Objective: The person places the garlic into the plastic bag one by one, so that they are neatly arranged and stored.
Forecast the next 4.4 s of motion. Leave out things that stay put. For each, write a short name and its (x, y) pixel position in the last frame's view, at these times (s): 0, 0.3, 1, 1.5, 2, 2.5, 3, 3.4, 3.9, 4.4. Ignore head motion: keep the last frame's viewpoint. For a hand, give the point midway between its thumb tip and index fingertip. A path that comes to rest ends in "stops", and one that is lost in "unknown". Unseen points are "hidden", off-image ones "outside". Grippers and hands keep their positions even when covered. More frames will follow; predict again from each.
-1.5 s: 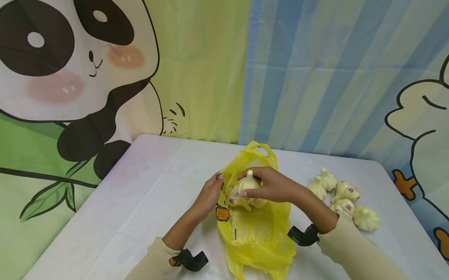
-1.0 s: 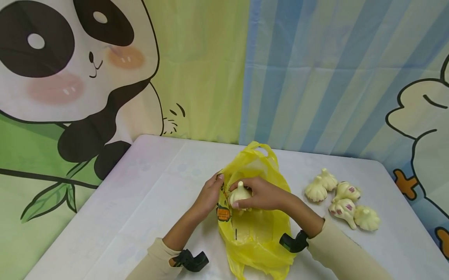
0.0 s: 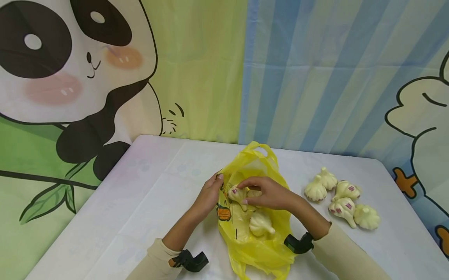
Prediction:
right hand: (238, 195) (240, 194) (250, 190) (273, 173) (289, 170) (307, 167) (317, 170) (316, 174) (309, 178) (303, 182)

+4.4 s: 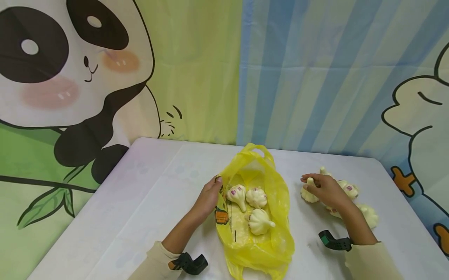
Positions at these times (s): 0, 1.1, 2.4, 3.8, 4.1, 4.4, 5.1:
white garlic bulb: (309, 191) (302, 187) (296, 180) (280, 167) (267, 167) (259, 171) (246, 178)
right hand: (301, 182) (297, 181) (293, 172) (279, 159) (264, 159) (254, 163) (239, 173)

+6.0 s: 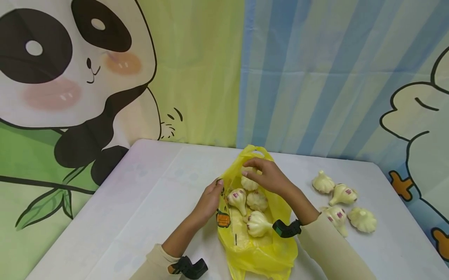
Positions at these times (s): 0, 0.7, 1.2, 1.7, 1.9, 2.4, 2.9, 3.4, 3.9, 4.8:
right hand: (242, 171) (246, 170) (256, 169) (277, 167) (281, 168) (300, 179) (318, 194) (332, 199) (329, 205) (328, 212)

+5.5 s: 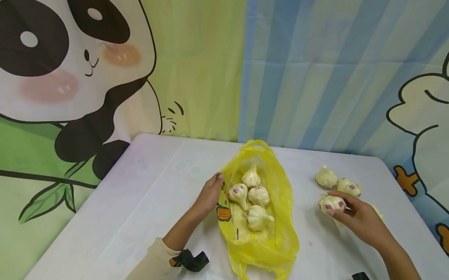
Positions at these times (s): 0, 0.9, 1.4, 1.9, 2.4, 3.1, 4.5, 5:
purple-spotted garlic bulb: (332, 205) (311, 192) (292, 181) (279, 177) (259, 179) (245, 191) (237, 200) (235, 200)
right hand: (326, 202) (304, 189) (286, 179) (272, 176) (252, 178) (240, 190) (233, 198) (231, 199)

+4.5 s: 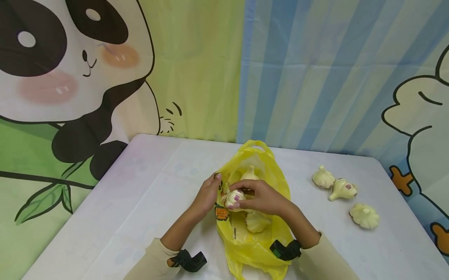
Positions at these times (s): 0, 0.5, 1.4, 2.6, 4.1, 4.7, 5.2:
right hand: (231, 198) (229, 199) (233, 196) (260, 188) (323, 199) (356, 197) (367, 201)

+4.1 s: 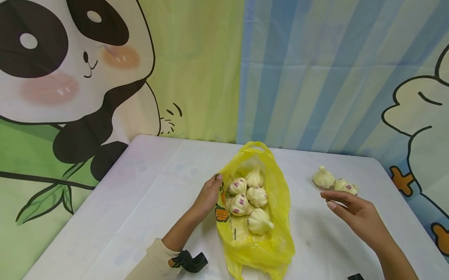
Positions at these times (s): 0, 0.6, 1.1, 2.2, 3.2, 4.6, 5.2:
pale yellowish garlic bulb: (364, 216) (364, 216) (364, 216) (363, 215) (364, 212) (353, 204) (341, 196)
right hand: (324, 199) (357, 197) (367, 202) (370, 204) (367, 206) (352, 198) (339, 192)

